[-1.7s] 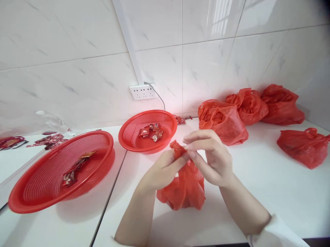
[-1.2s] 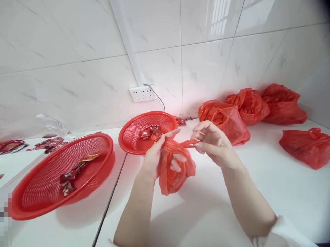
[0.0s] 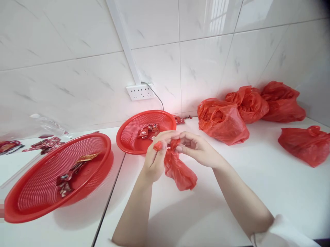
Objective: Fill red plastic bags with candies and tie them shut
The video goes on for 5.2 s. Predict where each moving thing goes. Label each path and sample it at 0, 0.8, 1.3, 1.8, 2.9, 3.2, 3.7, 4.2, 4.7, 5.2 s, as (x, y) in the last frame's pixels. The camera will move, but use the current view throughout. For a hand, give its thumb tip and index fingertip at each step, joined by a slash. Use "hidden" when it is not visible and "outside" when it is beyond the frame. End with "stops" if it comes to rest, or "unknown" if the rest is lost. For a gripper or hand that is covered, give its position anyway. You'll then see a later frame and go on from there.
red plastic bag of candies: (180, 171) (184, 166) (188, 157) (194, 167) (290, 152) stops
red plastic bag: hidden hidden hidden hidden hidden hidden hidden hidden (184, 130) (168, 132)
red bag stuffed with spare bags: (223, 121) (223, 121) (223, 121) (223, 121) (223, 121) (226, 117) (203, 127) (203, 126) (209, 120) (209, 120)
left hand: (165, 142)/(179, 135) (168, 142)/(175, 138) (156, 143)/(155, 154) (166, 147)/(159, 157) (161, 144)/(162, 143) (163, 146)/(164, 145) (165, 147)/(166, 144) (174, 146)/(179, 140) (186, 143)/(183, 130) (168, 136)/(165, 129)
right hand: (178, 147)/(173, 142) (193, 128)/(193, 130) (236, 110)/(228, 115) (184, 167)/(176, 149) (207, 133)/(213, 121) (217, 120)/(215, 118) (203, 130)/(198, 126) (202, 133)/(206, 130) (195, 145)/(194, 141) (192, 142)/(190, 138)

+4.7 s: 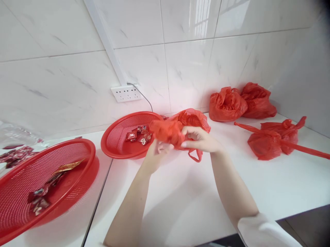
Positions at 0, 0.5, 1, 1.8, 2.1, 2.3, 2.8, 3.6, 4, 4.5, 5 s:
red plastic bag: (168, 132) (150, 135) (161, 148) (181, 158) (177, 162) (179, 157) (180, 168) (174, 172) (177, 174) stops
small red plastic colander: (133, 135) (133, 135) (133, 135) (133, 135) (133, 135) (133, 135) (133, 135) (133, 135) (133, 136) (136, 124) (153, 121)
red, white and gold candy packet: hidden hidden hidden hidden hidden hidden hidden hidden hidden (149, 147) (158, 149)
left hand: (173, 144)/(170, 131) (154, 138)/(151, 131) (154, 151)/(146, 161) unknown
right hand: (181, 145)/(181, 142) (181, 142)/(179, 138) (195, 115)/(196, 123) (187, 128)/(183, 138) (196, 140)/(194, 139) (180, 167)/(180, 173) (191, 158)/(194, 155) (177, 173)/(169, 158) (176, 156)/(172, 148) (170, 139)/(165, 132) (166, 155)/(156, 146)

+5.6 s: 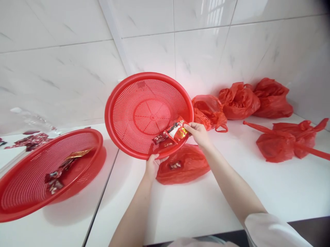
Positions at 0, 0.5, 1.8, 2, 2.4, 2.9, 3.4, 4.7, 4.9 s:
small red plastic colander: (150, 116) (143, 114) (149, 113) (154, 114) (144, 114) (139, 112) (140, 113) stops
red, white and gold candy packet: (178, 132) (191, 117) (182, 164) stops
red candy packet with round emblems: hidden hidden hidden hidden (168, 142) (177, 136) (188, 139) (191, 160) (191, 160)
right hand: (184, 124)/(186, 131) (196, 115)/(192, 119) (170, 147)/(168, 139) (167, 157)/(163, 144) (169, 143)/(167, 142) (178, 135)/(179, 138) (186, 128)/(183, 121) (179, 130)/(176, 130) (182, 129)/(180, 132)

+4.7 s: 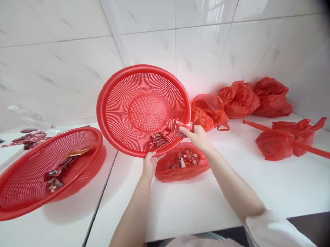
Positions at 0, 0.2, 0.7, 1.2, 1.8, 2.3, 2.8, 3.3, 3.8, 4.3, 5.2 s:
small red plastic colander: (144, 111) (143, 111) (144, 111) (146, 112) (148, 112) (144, 112) (159, 109) (144, 111) (158, 112) (149, 112) (156, 110)
shiny pinkish-red candy packet: (183, 128) (185, 128) (183, 133) (184, 128) (186, 131) (177, 151) (182, 154) (187, 157) hidden hidden hidden
red candy with white character: hidden hidden hidden hidden hidden hidden (168, 139) (174, 142) (184, 156) hidden hidden
dark red candy packet: (158, 140) (158, 140) (158, 140) (158, 140) (158, 140) (158, 140) (158, 140) (158, 140) (164, 138) (167, 148) hidden
small red candy packet: (167, 132) (167, 132) (167, 132) (167, 132) (167, 132) (167, 132) (167, 132) (167, 132) (167, 132) (167, 132) (177, 148)
left hand: (156, 151)/(158, 146) (155, 151)/(157, 146) (156, 151)/(158, 147) (157, 151)/(158, 147) (157, 151)/(159, 146) (156, 150)/(159, 144) (163, 154)/(163, 145) (156, 151)/(161, 145) (164, 154)/(165, 146) (160, 152)/(163, 146) (163, 153)/(165, 147)
right hand: (180, 128)/(177, 129) (182, 127)/(180, 130) (179, 133)/(179, 139) (186, 121)/(181, 128) (186, 120)/(183, 132) (171, 141)/(182, 148) (166, 151)/(162, 140) (172, 142)/(172, 144) (171, 141)/(168, 138) (168, 148)/(164, 146) (174, 153)/(169, 148)

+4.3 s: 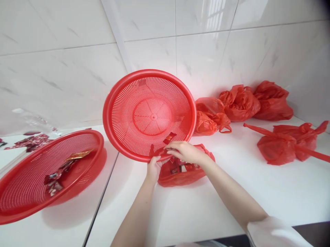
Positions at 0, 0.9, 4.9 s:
small red plastic colander: (150, 115) (157, 113) (138, 129)
small red candy packet: (170, 138) (177, 152) hidden
left hand: (161, 155)/(164, 149) (163, 157)/(166, 150) (160, 171)/(154, 174)
right hand: (168, 152)/(164, 149) (175, 156)/(170, 151) (207, 153)/(207, 151)

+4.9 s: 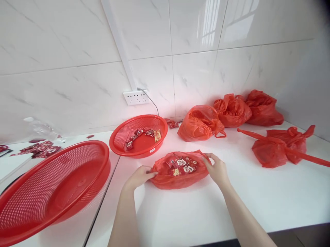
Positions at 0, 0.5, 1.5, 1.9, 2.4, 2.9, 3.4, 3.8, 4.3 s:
red plastic bag: (179, 171) (179, 164) (181, 161) (175, 156) (174, 162) (163, 162) (168, 161) (167, 164) (176, 156)
left hand: (158, 174)/(153, 178) (154, 162)/(152, 164) (155, 154)/(154, 159) (168, 146)/(163, 126) (170, 139)/(169, 153) (160, 132)/(167, 136) (164, 146)/(166, 152) (164, 143)/(172, 147) (142, 138)/(150, 139)
right hand: (203, 156)/(202, 154) (207, 142)/(207, 139) (200, 126)/(202, 121) (196, 131)/(194, 128) (178, 144)/(169, 138) (183, 153)/(180, 157) (174, 136)/(169, 135) (173, 136)/(173, 143) (207, 114)/(206, 132)

